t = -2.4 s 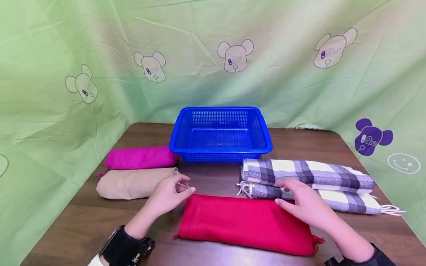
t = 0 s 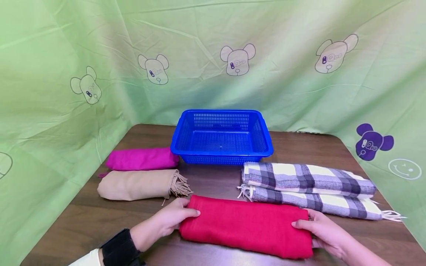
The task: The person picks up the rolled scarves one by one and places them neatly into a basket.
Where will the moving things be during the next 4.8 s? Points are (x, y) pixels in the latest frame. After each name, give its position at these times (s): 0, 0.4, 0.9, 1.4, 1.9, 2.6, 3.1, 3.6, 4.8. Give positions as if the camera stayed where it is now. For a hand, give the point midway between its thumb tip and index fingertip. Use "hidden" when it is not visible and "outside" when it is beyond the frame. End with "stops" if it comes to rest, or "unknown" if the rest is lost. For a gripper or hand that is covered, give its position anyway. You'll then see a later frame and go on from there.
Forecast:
red scarf: (247, 225) (245, 225) (246, 225) (245, 224) (246, 219) (242, 196) (241, 182) (239, 170) (233, 145)
left hand: (200, 215) (203, 215) (202, 212) (198, 208) (196, 203) (191, 181) (190, 168) (189, 158) (189, 134)
right hand: (295, 224) (292, 224) (294, 223) (297, 218) (299, 216) (297, 187) (293, 172) (290, 159) (276, 134)

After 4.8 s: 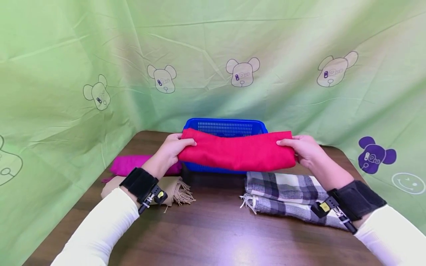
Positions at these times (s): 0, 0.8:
red scarf: (237, 152) (232, 141)
left hand: (194, 141) (192, 130)
right hand: (280, 142) (270, 128)

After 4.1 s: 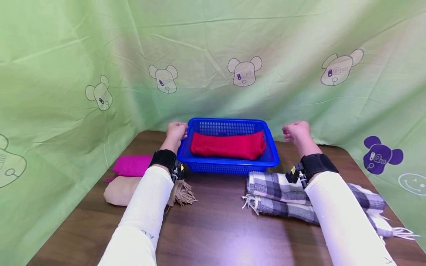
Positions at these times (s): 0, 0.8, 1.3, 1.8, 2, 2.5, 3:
left hand: (186, 125) (189, 131) (201, 141) (214, 148) (219, 152) (228, 166) (238, 181)
right hand: (286, 130) (299, 136) (299, 147) (302, 158) (305, 160) (313, 167) (325, 173)

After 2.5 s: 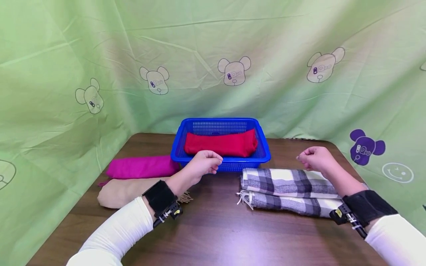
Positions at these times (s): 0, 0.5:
left hand: (222, 163) (232, 178)
right hand: (303, 160) (314, 166)

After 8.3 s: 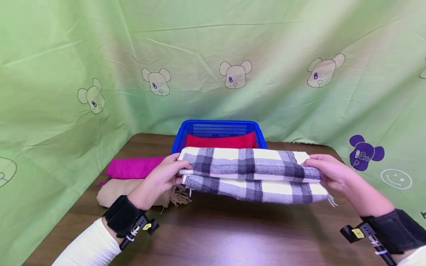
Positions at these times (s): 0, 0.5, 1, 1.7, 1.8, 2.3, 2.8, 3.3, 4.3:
gray and white plaid scarf: (251, 175) (251, 174) (250, 173) (246, 158) (246, 158) (245, 152) (242, 147) (239, 144) (232, 153)
left hand: (189, 165) (189, 164) (189, 162) (189, 147) (189, 146) (191, 141) (191, 137) (191, 133) (184, 132)
right hand: (307, 166) (307, 166) (307, 164) (298, 148) (298, 148) (294, 142) (288, 136) (283, 131) (283, 126)

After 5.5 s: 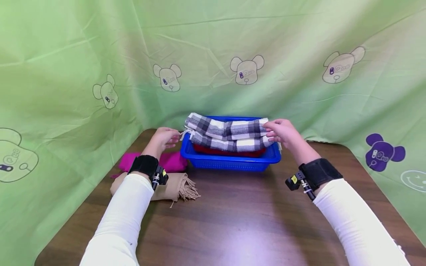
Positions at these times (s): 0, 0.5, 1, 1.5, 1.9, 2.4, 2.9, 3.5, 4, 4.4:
left hand: (177, 133) (170, 143) (164, 154) (153, 162) (140, 167) (125, 172) unknown
right hand: (266, 125) (257, 136) (242, 150) (225, 167) (213, 176) (204, 180) (194, 179) (185, 184) stops

